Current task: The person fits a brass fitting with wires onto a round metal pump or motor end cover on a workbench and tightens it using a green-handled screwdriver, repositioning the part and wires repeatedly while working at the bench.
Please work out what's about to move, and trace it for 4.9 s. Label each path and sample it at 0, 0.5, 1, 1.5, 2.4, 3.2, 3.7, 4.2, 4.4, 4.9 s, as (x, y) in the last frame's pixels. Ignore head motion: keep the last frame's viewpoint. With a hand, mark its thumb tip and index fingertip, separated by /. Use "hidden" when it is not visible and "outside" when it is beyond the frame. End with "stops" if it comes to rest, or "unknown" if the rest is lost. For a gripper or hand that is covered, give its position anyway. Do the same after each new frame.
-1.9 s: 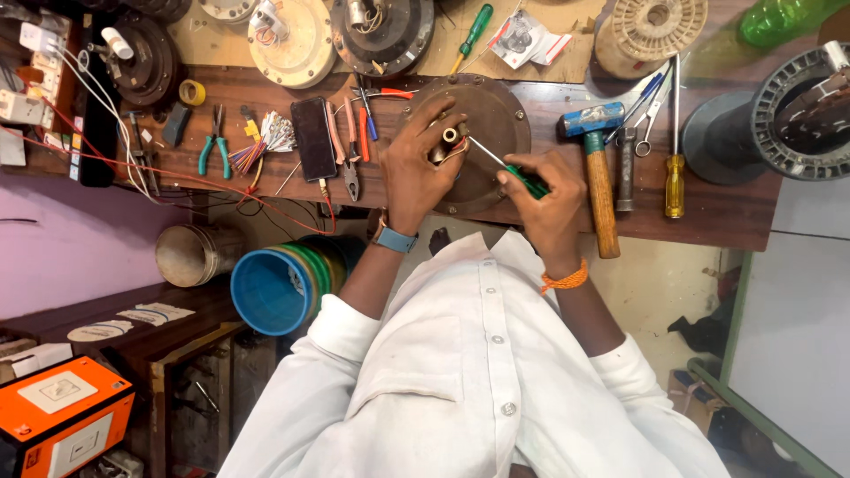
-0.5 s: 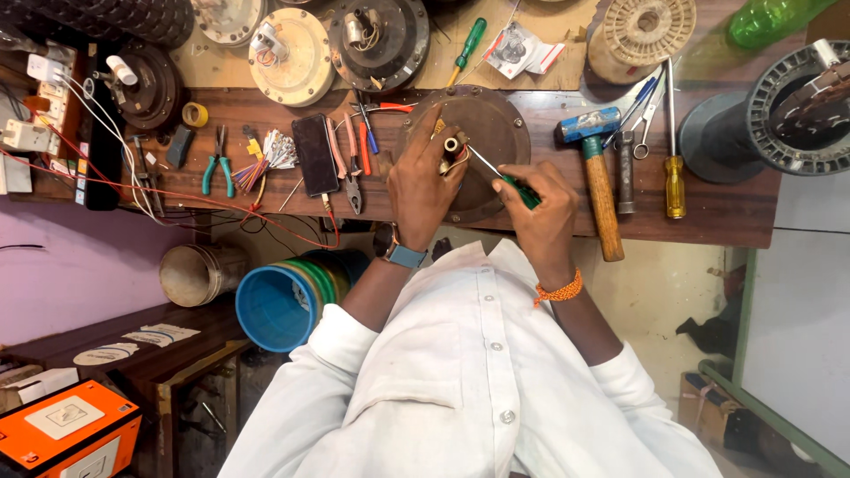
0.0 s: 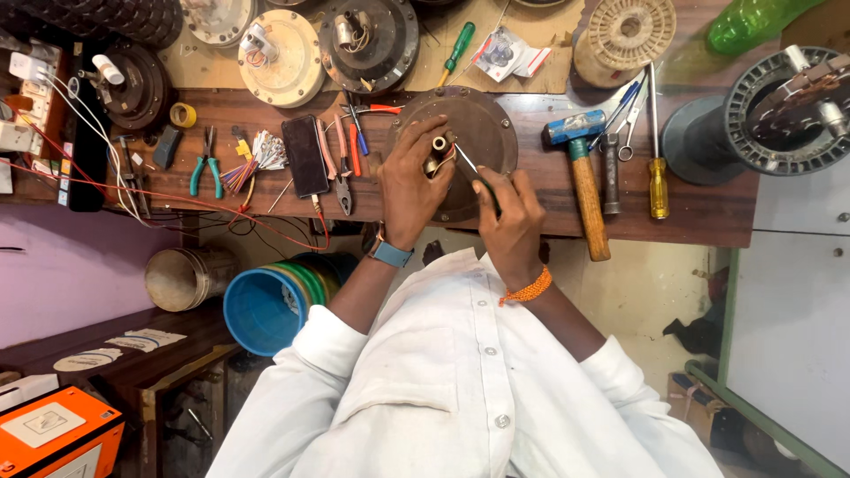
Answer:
green-handled screwdriver: (481, 181) (474, 170) (572, 154) (576, 146) (507, 156) (506, 145) (511, 143) stops
right hand: (477, 187)/(482, 170) (478, 172)/(467, 161) (544, 181)/(561, 135) (570, 150)/(574, 125) (511, 149)/(539, 151) (499, 145)/(533, 121) (508, 153)/(538, 117) (510, 139)/(541, 114) (508, 126)/(536, 108) (503, 139)/(536, 96)

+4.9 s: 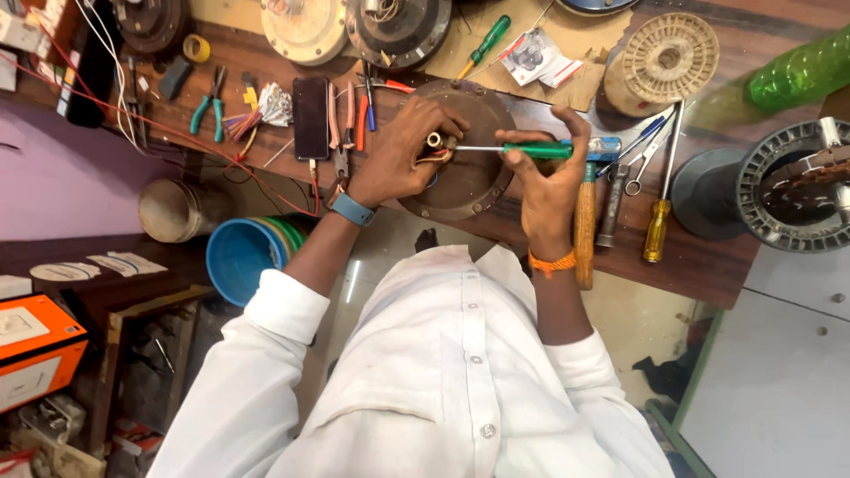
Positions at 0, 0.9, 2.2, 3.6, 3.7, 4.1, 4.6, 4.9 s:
green-handled screwdriver: (514, 150) (509, 153) (501, 158) (518, 201) (516, 202) (476, 268) (444, 211) (463, 211)
left hand: (444, 154)/(452, 136) (442, 161)/(452, 140) (434, 160)/(443, 138) (406, 188)/(400, 155) (420, 189)/(415, 165) (450, 241)/(447, 233) (400, 199)/(400, 191) (428, 219)/(443, 207)
right hand: (505, 150)/(549, 112) (509, 151)/(538, 138) (495, 164)/(535, 131) (498, 190)/(489, 180) (505, 198)/(491, 181) (461, 201)/(451, 189) (441, 212)/(439, 216) (473, 215)/(473, 222)

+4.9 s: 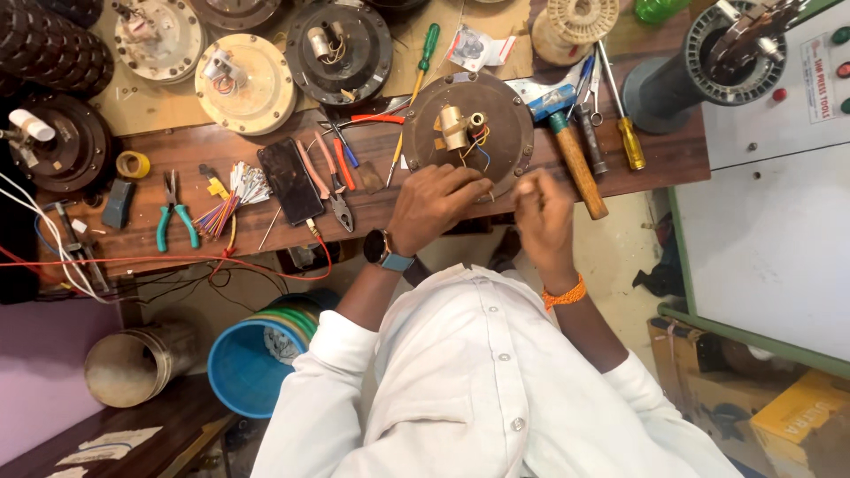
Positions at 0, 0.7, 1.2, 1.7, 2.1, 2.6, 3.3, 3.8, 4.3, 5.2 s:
green-handled screwdriver: (499, 182) (539, 163) (546, 146) (551, 138) (516, 159) (516, 152) (522, 155) (526, 157) hidden hidden
left hand: (474, 202)/(490, 182) (439, 186)/(460, 157) (496, 185)/(516, 167) (480, 182)/(471, 170) (463, 184)/(459, 175) (480, 161)/(476, 148) (496, 146)/(492, 136) (486, 160)/(489, 143) (492, 152)/(494, 141) (500, 155)/(489, 149)
right hand: (517, 177)/(511, 188) (515, 150)/(513, 146) (520, 125)/(523, 129) (529, 119)/(527, 124) (486, 153)/(484, 148) (494, 144)/(490, 139) (508, 143)/(512, 135) (504, 147)/(506, 143) (505, 153)/(510, 139) (508, 150)/(514, 142)

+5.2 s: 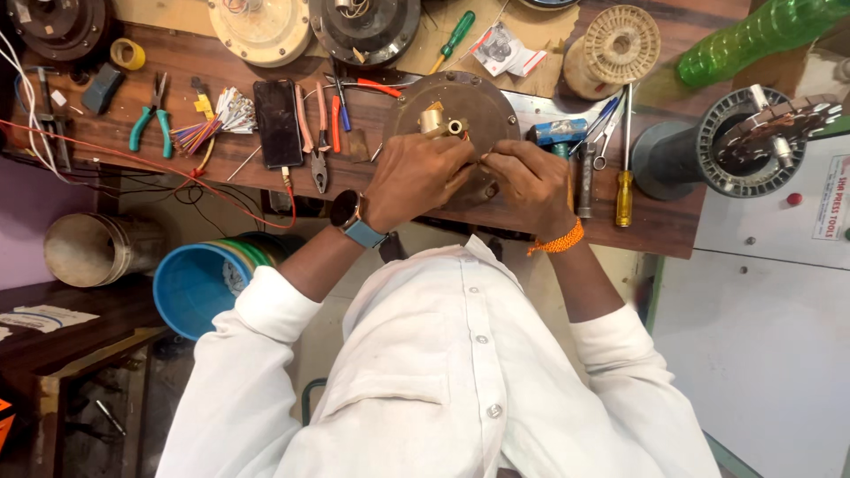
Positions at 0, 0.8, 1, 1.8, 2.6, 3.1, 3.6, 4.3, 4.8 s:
green-handled screwdriver: hidden (521, 221) (524, 180) (560, 148) hidden hidden hidden (573, 217) hidden
brass fitting with wires: (441, 126) (442, 125) (441, 122) (440, 115) (440, 137) (440, 138) (437, 128) (464, 139) (476, 135)
left hand: (473, 169)/(464, 159) (476, 173)/(462, 171) (471, 170)/(464, 161) (464, 163)/(464, 152) (463, 156)/(466, 150) (468, 152)/(467, 148) (478, 136)/(470, 128) (482, 166)/(470, 99) (436, 151)/(443, 124)
right hand: (483, 166)/(491, 160) (488, 170)/(482, 175) (483, 177)/(500, 159) (484, 157)/(481, 149) (493, 154)/(486, 146) (482, 157)/(488, 149) (496, 141)/(503, 143) (627, 173)/(640, 155) (578, 87)/(601, 61)

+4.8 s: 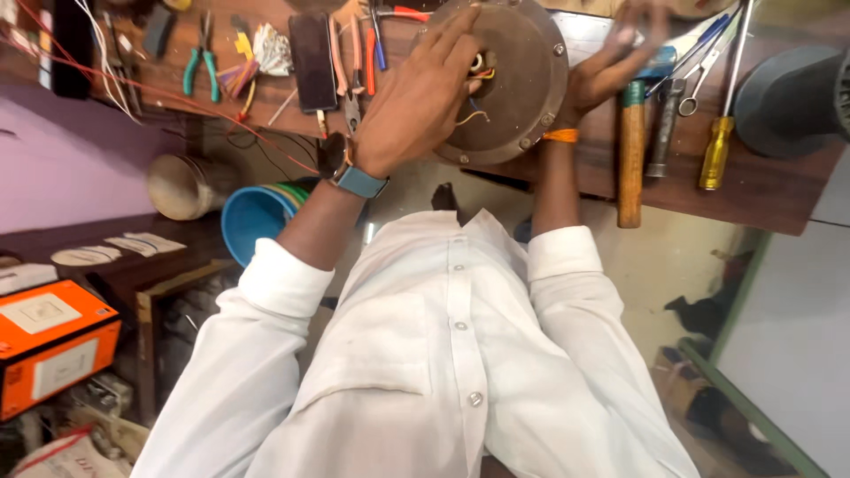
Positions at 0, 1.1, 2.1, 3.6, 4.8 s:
green-handled screwdriver: hidden hidden (539, 114) (552, 90) (556, 99)
brass fitting with wires: (478, 65) (461, 77) (456, 77) (457, 71) (467, 72)
right hand: outside (551, 79)/(563, 49) (532, 124)/(536, 106) (537, 112)/(562, 67) (515, 87)/(531, 52)

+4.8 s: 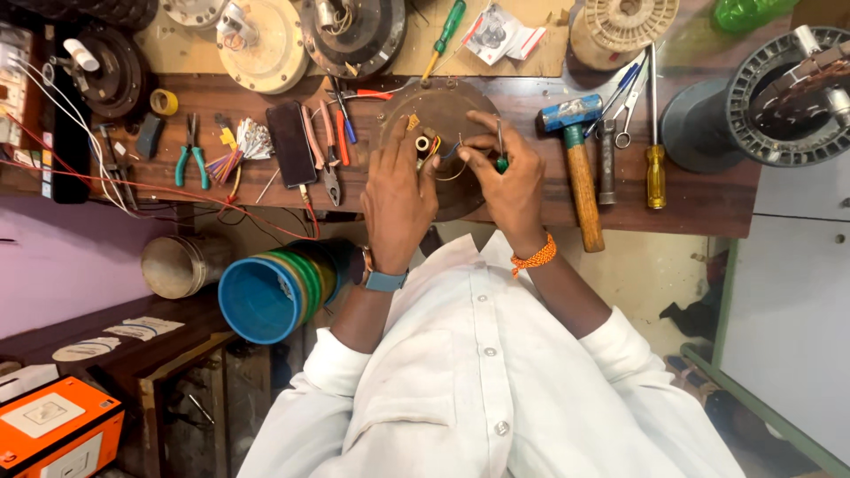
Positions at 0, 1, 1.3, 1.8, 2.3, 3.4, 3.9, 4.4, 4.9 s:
green-handled screwdriver: (502, 157) (476, 159) (469, 154) (457, 138) (460, 143) (530, 165) (489, 180) (486, 169) (489, 169)
left hand: (434, 160)/(416, 124) (417, 159)/(421, 120) (417, 158)/(420, 120) (423, 172)/(411, 132) (434, 164)/(421, 124) (435, 154)/(432, 123) (424, 161)/(434, 140) (422, 163)/(435, 137) (418, 167)/(431, 125)
right hand: (466, 151)/(474, 123) (444, 159)/(456, 108) (439, 152)/(444, 129) (440, 150)/(447, 110) (442, 149)/(450, 143) (525, 174)/(524, 145) (484, 185)/(488, 170) (481, 174)/(485, 176) (498, 184)/(501, 158)

